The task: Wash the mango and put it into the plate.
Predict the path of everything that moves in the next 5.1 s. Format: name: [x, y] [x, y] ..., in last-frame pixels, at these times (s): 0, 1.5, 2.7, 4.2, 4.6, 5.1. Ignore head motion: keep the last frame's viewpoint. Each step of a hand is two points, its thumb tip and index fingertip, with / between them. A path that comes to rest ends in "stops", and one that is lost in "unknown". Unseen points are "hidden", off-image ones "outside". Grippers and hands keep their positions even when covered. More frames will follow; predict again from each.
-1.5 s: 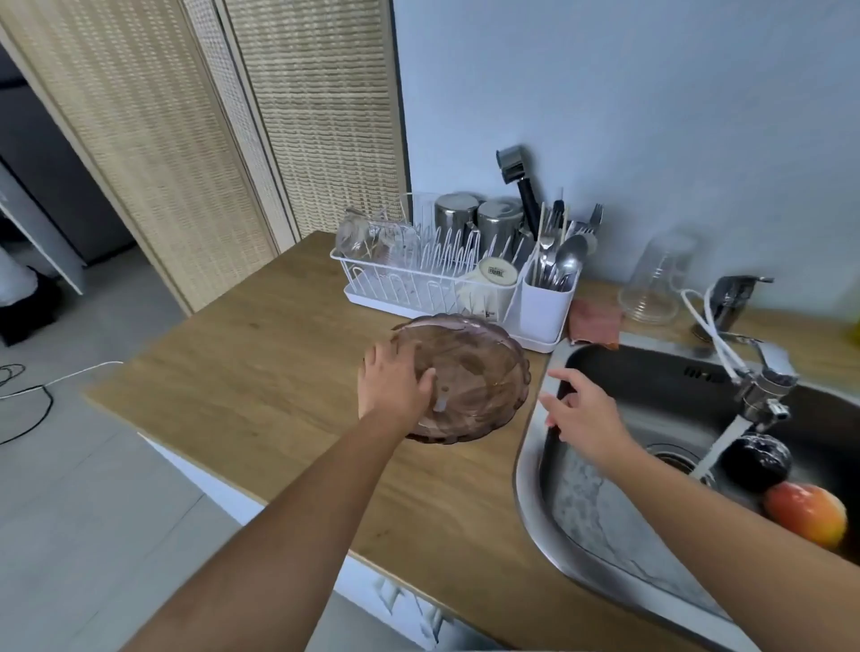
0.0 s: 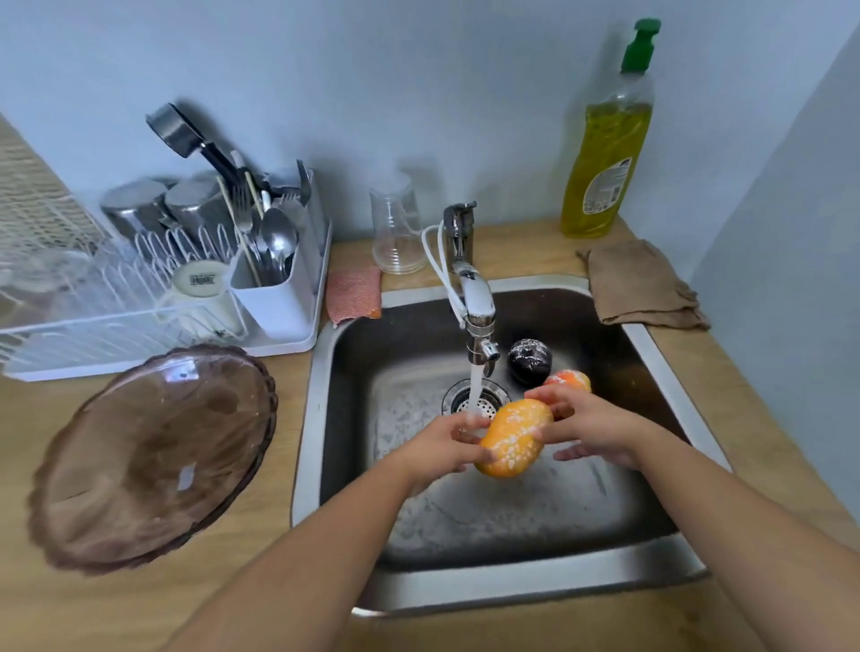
yellow-orange mango: [515, 437] [485, 420] [468, 402] [501, 409] stops
left hand: [491, 459]/[496, 428] [467, 388]/[477, 390] [446, 379]/[482, 410] [480, 370]/[485, 393] [491, 371]/[492, 388] [495, 369]/[492, 384]
right hand: [529, 437]/[519, 398] [499, 382]/[493, 402] [476, 380]/[488, 351] [505, 383]/[504, 390] [510, 379]/[504, 395] [504, 384]/[503, 380]

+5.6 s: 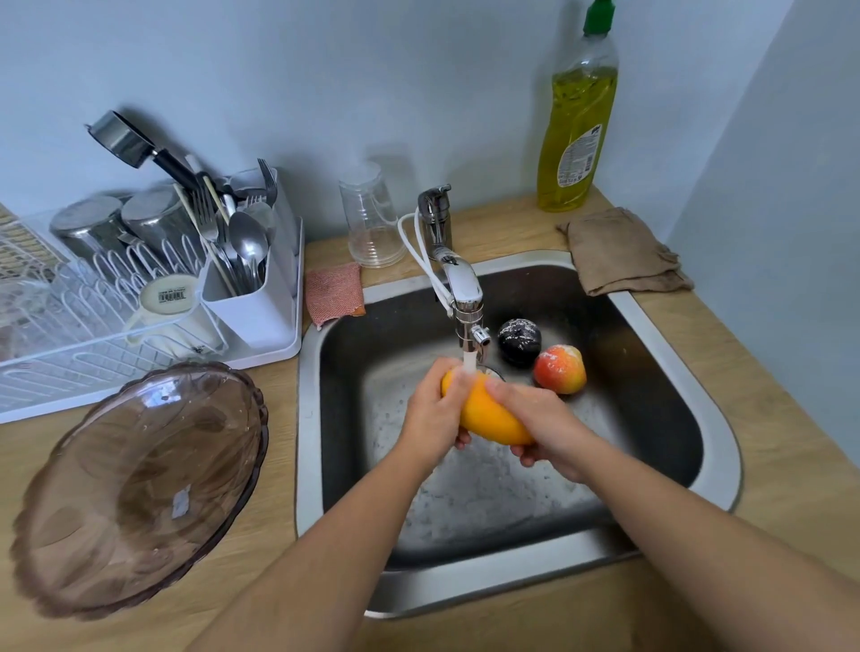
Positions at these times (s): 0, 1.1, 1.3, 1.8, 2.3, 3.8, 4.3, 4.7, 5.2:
yellow-orange mango: [488, 407] [491, 402] [500, 400] [476, 393] [484, 406] [463, 391] [480, 403] stops
left hand: [465, 363]/[474, 376] [474, 358]/[478, 368] [477, 358]/[482, 362] [457, 365]/[464, 362] [467, 365]/[471, 359] [452, 352]/[455, 349] [446, 352]/[466, 355] [466, 367]/[472, 351] [468, 376]/[461, 345]
right hand: [484, 381]/[479, 389] [492, 406]/[492, 366] [507, 370]/[500, 394] [495, 380]/[487, 360] [496, 372]/[477, 367] [476, 398]/[475, 358] [486, 386]/[489, 352] [485, 380]/[475, 353] [481, 378]/[476, 339]

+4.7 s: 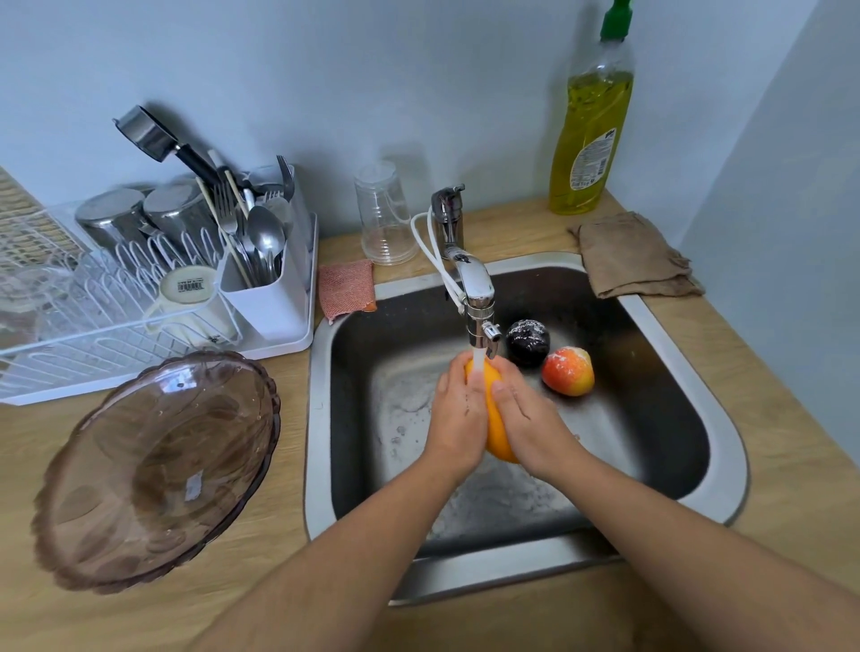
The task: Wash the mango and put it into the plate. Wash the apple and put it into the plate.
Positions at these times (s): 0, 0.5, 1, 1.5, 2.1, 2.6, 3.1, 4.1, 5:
yellow-orange mango: [492, 407] [489, 402] [478, 415] [421, 416] [374, 374] [376, 375] [347, 365] [129, 474] hidden
left hand: [475, 364]/[480, 349] [477, 373]/[470, 342] [462, 397]/[448, 369] [408, 426]/[403, 376] [359, 372]/[342, 320] [361, 377]/[341, 328] [332, 365]/[316, 317] [99, 443]/[95, 431] [568, 398]/[554, 379]
right hand: [493, 378]/[483, 351] [489, 375]/[486, 337] [484, 412]/[490, 365] [441, 429]/[434, 367] [403, 373]/[387, 304] [404, 378]/[392, 309] [377, 364]/[361, 300] [151, 440]/[171, 411] [579, 408]/[587, 363]

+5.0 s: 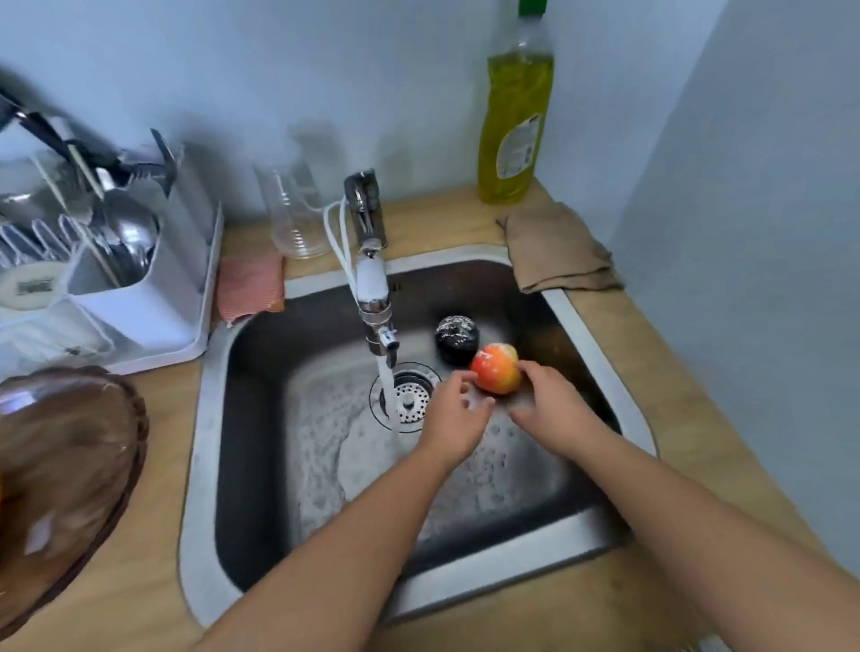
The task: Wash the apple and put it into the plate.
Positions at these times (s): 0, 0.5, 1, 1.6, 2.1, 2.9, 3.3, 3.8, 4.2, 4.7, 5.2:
red-yellow apple: [496, 368] [495, 364] [425, 395] [395, 399] [404, 406] [407, 395] [407, 401] [400, 395] [404, 412] stops
left hand: [493, 399]/[481, 378] [490, 372]/[480, 350] [420, 405]/[407, 378] [402, 400]/[389, 364] [415, 421]/[396, 367] [398, 393]/[395, 357] [394, 385]/[395, 362] [392, 375]/[395, 364] [396, 386]/[399, 383] [400, 391]/[396, 372] [389, 381]/[400, 370]
right hand: [504, 409]/[514, 361] [492, 380]/[511, 339] [420, 416]/[438, 361] [408, 373]/[391, 355] [416, 359]/[402, 377] [415, 356]/[405, 371] [423, 358]/[415, 381] [423, 351]/[408, 385] [405, 366]/[397, 399] [417, 364]/[402, 398] [410, 363]/[396, 385]

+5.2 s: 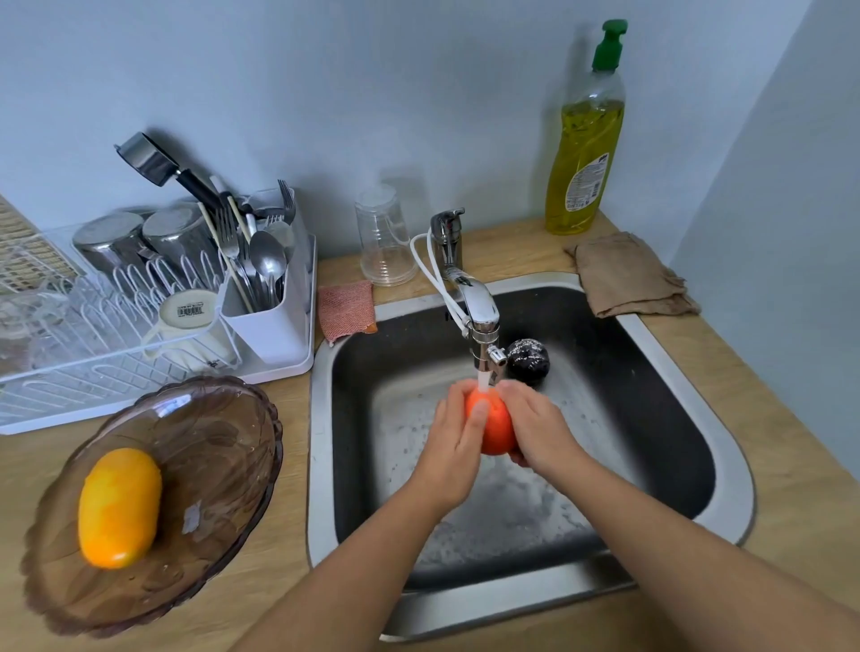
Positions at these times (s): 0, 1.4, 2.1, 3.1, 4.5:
left hand: [486, 395]/[490, 387] [499, 428]/[493, 385] [505, 429]/[484, 379] [505, 418]/[484, 381] [469, 399]/[483, 379]
right hand: [500, 381]/[487, 400] [502, 388]/[488, 388] [509, 373]/[490, 387] [498, 376]/[489, 398] [495, 395]/[489, 375]

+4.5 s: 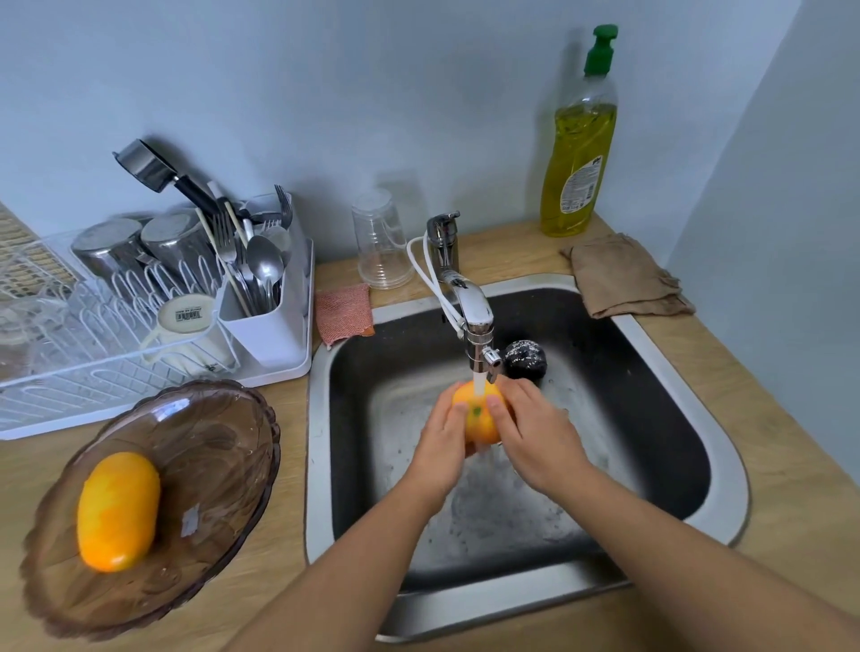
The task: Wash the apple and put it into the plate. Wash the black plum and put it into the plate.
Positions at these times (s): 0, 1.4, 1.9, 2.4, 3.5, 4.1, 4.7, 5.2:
red-yellow apple: [480, 411] [437, 433] [418, 422] [407, 416] [203, 433] [185, 441] stops
black plum: [523, 362] [523, 362] [523, 362] [523, 362] [523, 362] [523, 362] [522, 362] [540, 365]
left hand: [466, 401]/[479, 381] [422, 409]/[430, 411] [399, 422]/[396, 416] [372, 411]/[376, 402] [167, 450]/[147, 412] [459, 442]/[469, 433] [521, 378]/[498, 353] [538, 380]/[518, 351]
right hand: [491, 396]/[485, 377] [444, 468]/[452, 412] [407, 455]/[427, 399] [404, 450]/[416, 394] [178, 457]/[189, 387] [490, 433]/[490, 438] [538, 384]/[539, 338] [555, 385]/[548, 340]

